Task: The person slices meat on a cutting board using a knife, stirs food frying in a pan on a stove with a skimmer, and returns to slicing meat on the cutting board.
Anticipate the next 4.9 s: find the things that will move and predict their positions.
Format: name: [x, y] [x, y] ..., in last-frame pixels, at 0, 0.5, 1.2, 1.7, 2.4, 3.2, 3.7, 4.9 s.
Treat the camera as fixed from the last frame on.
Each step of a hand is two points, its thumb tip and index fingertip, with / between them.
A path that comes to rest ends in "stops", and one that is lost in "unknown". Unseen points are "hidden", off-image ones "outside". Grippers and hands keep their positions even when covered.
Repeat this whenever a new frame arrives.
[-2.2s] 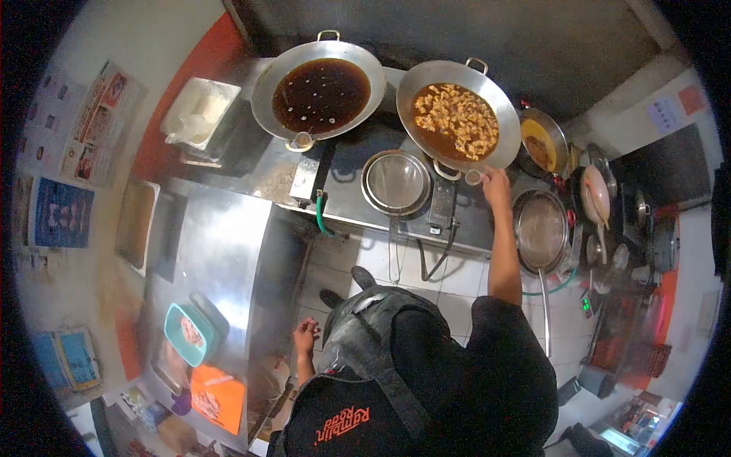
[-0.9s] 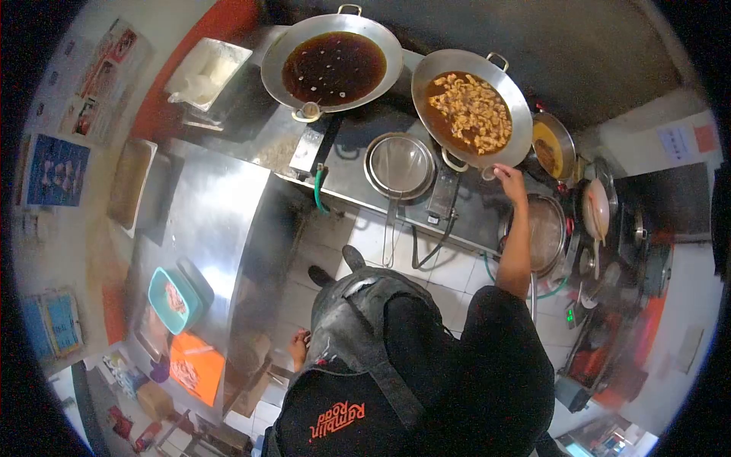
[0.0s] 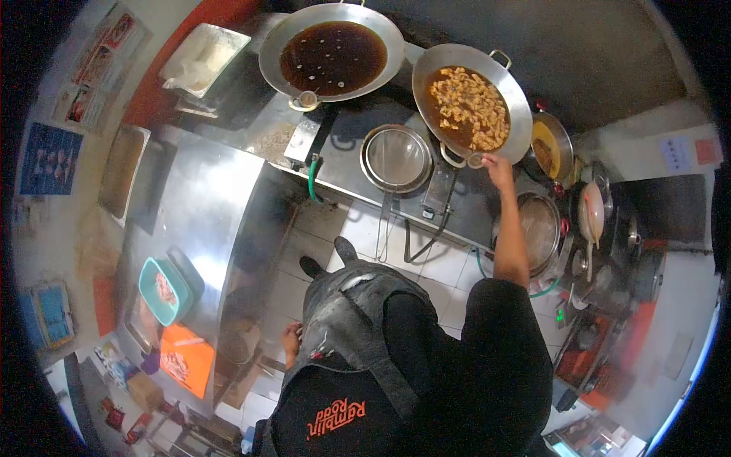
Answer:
pink-handled kitchen knife: [190, 342] [190, 342] [190, 342] [188, 343] [201, 355] [207, 359] [211, 365] [209, 367]
strip of raw meat: hidden hidden hidden [173, 373] [193, 367] stops
left hand: [295, 323]/[297, 321] [294, 333]/[297, 330] [215, 386]/[215, 387] [173, 374]/[170, 371] [195, 371]/[193, 369] [198, 368]/[195, 366] [195, 367]/[194, 366] [195, 373]/[192, 371]
right hand: [482, 159]/[484, 154] [493, 159]/[496, 149] [202, 344]/[196, 337] [195, 343]/[191, 337] [210, 362]/[207, 354] [220, 370]/[210, 361] [227, 377]/[210, 367] [228, 379]/[208, 370]

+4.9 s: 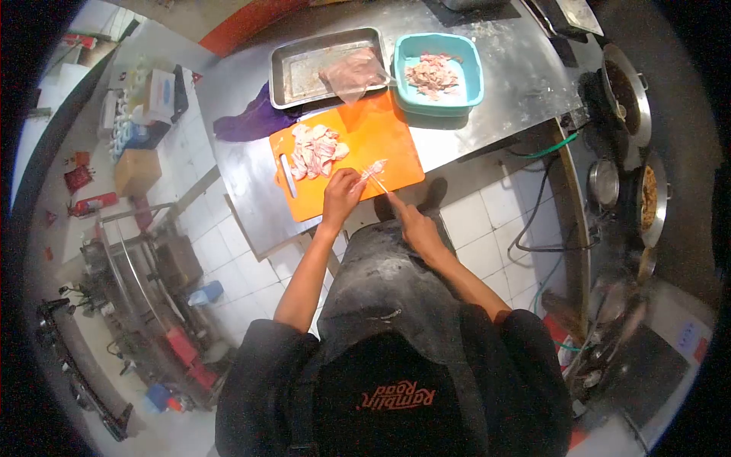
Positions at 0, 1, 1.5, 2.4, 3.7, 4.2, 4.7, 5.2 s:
pink-handled kitchen knife: [386, 191] [378, 195] [377, 205] [354, 188] [359, 215] [364, 216] [433, 183] [481, 177]
left hand: [363, 182]/[359, 177] [364, 184]/[362, 179] [354, 193]/[349, 187] [355, 194]/[355, 189] [344, 200]/[343, 194] [345, 201]/[344, 196] [382, 177]/[388, 165] [376, 178]/[380, 172]
right hand: [407, 223]/[394, 193] [394, 222]/[383, 196] [394, 234]/[387, 206] [376, 216]/[366, 189] [381, 241]/[369, 214] [384, 241]/[376, 215] [439, 213]/[443, 187] [480, 202]/[483, 178]

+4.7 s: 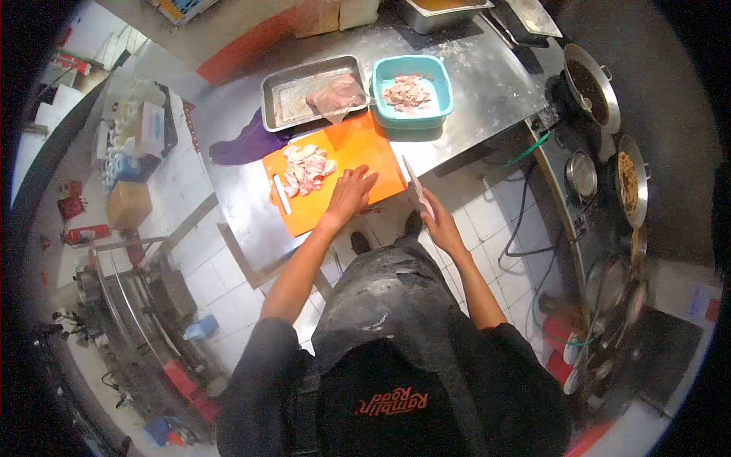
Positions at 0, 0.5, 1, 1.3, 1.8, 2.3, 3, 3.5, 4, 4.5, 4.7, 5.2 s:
pink-handled kitchen knife: [416, 184] [454, 178] [472, 164] [479, 163] [456, 156] [429, 175] [394, 180] [393, 178] [399, 177] [408, 169] [415, 165] [391, 187]
strip of raw meat: [365, 181] [366, 182] [422, 51] hidden hidden hidden hidden hidden hidden hidden hidden hidden
wide strip of raw meat: hidden hidden hidden hidden [309, 161] [306, 161] [360, 170] [359, 175] [364, 169] [368, 164] [380, 158] [357, 185]
thin strip of raw meat: hidden hidden hidden hidden hidden hidden [345, 187] [311, 211] stops
left hand: [369, 187]/[373, 175] [363, 188]/[366, 182] [430, 62]/[433, 52] [366, 148]/[358, 144] [311, 167]/[308, 164] [299, 152]/[299, 144] [354, 185]/[349, 174] [311, 219]/[311, 213] [358, 183]/[349, 174] [376, 151]/[370, 147] [383, 149]/[378, 144] [355, 189]/[349, 178]
right hand: [424, 214]/[425, 189] [461, 201]/[461, 179] [480, 184]/[477, 163] [484, 185]/[481, 165] [466, 182]/[465, 159] [439, 200]/[438, 178] [403, 201]/[401, 179] [408, 200]/[402, 178] [410, 199]/[405, 176] [416, 192]/[414, 169] [424, 191]/[424, 168] [402, 207]/[397, 184]

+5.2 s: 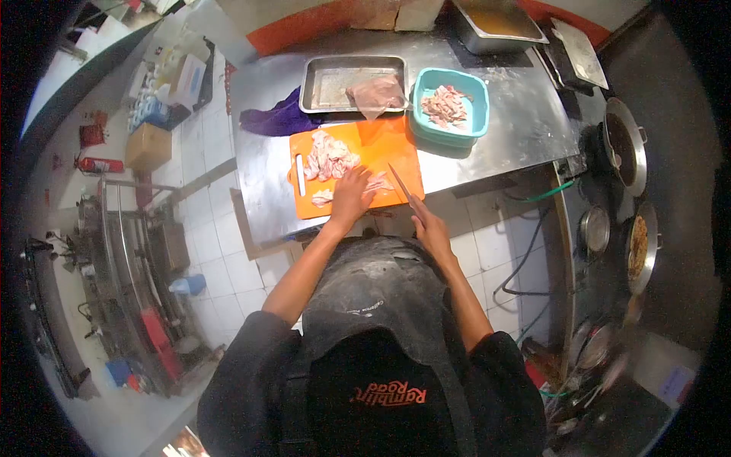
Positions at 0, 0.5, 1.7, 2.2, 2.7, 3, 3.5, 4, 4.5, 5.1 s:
pink-handled kitchen knife: [408, 194] [397, 204] [374, 188] [384, 209] [386, 205] [396, 200] [413, 182] [393, 198] [395, 196] [385, 183]
left hand: [373, 188]/[370, 176] [366, 195]/[362, 188] [373, 191]/[372, 188] [373, 190]/[373, 187] [362, 198]/[360, 188] [363, 201]/[359, 192] [366, 194]/[363, 187] [366, 196]/[368, 180] [355, 189]/[357, 182] [384, 190]/[385, 185]
right hand: [414, 217]/[415, 193] [406, 231]/[402, 208] [385, 221]/[381, 190] [394, 244]/[390, 211] [390, 232]/[391, 202] [394, 229]/[402, 201] [411, 211]/[422, 186] [397, 224]/[402, 198] [399, 225]/[399, 196] [391, 216]/[391, 185]

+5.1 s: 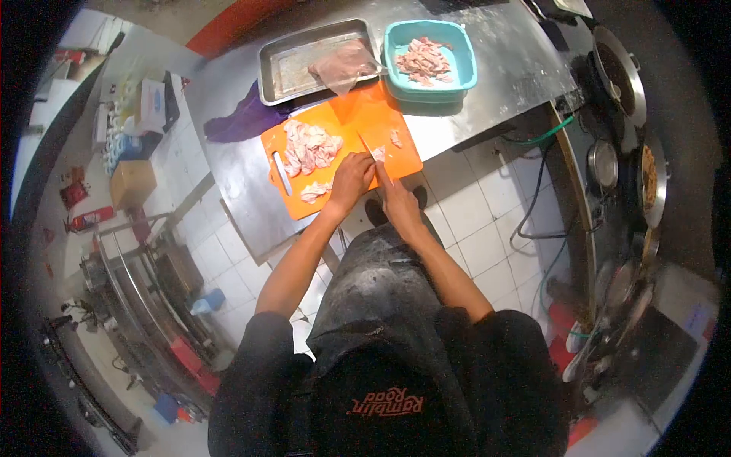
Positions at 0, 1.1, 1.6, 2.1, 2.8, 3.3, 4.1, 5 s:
pink-handled kitchen knife: [376, 161] [380, 183] [367, 167] [375, 185] [364, 194] [364, 194] [383, 175] [343, 184]
left hand: [375, 169]/[375, 163] [363, 174]/[361, 164] [364, 173]/[364, 168] [364, 172]/[363, 166] [354, 179]/[352, 174] [352, 180]/[351, 175] [337, 175]/[334, 167] [337, 185]/[337, 181]
right hand: [390, 194]/[382, 162] [388, 215]/[387, 183] [378, 202]/[374, 171] [390, 219]/[382, 185] [375, 226]/[371, 197] [374, 227]/[368, 195] [385, 209]/[391, 178] [358, 216]/[350, 185]

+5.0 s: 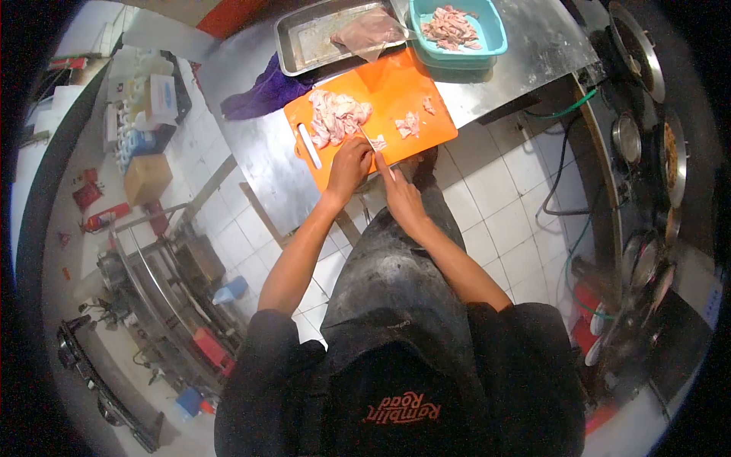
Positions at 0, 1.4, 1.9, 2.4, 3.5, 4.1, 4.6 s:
pink-handled kitchen knife: [376, 153] [397, 164] [463, 123] [485, 124] [545, 133] [544, 134] [506, 108]
thin strip of raw meat: [338, 163] [338, 163] [338, 163] [338, 163] [338, 163] [338, 163] [349, 153]
left hand: [370, 153]/[370, 149] [364, 159]/[361, 158] [410, 123]/[414, 105] [418, 127]/[420, 119] [430, 131]/[431, 127] [454, 71]/[459, 58] [358, 160]/[354, 157]
right hand: [393, 187]/[384, 153] [414, 198]/[408, 166] [465, 156]/[471, 124] [497, 159]/[498, 127] [544, 159]/[552, 131] [541, 162]/[548, 135] [514, 139]/[517, 109]

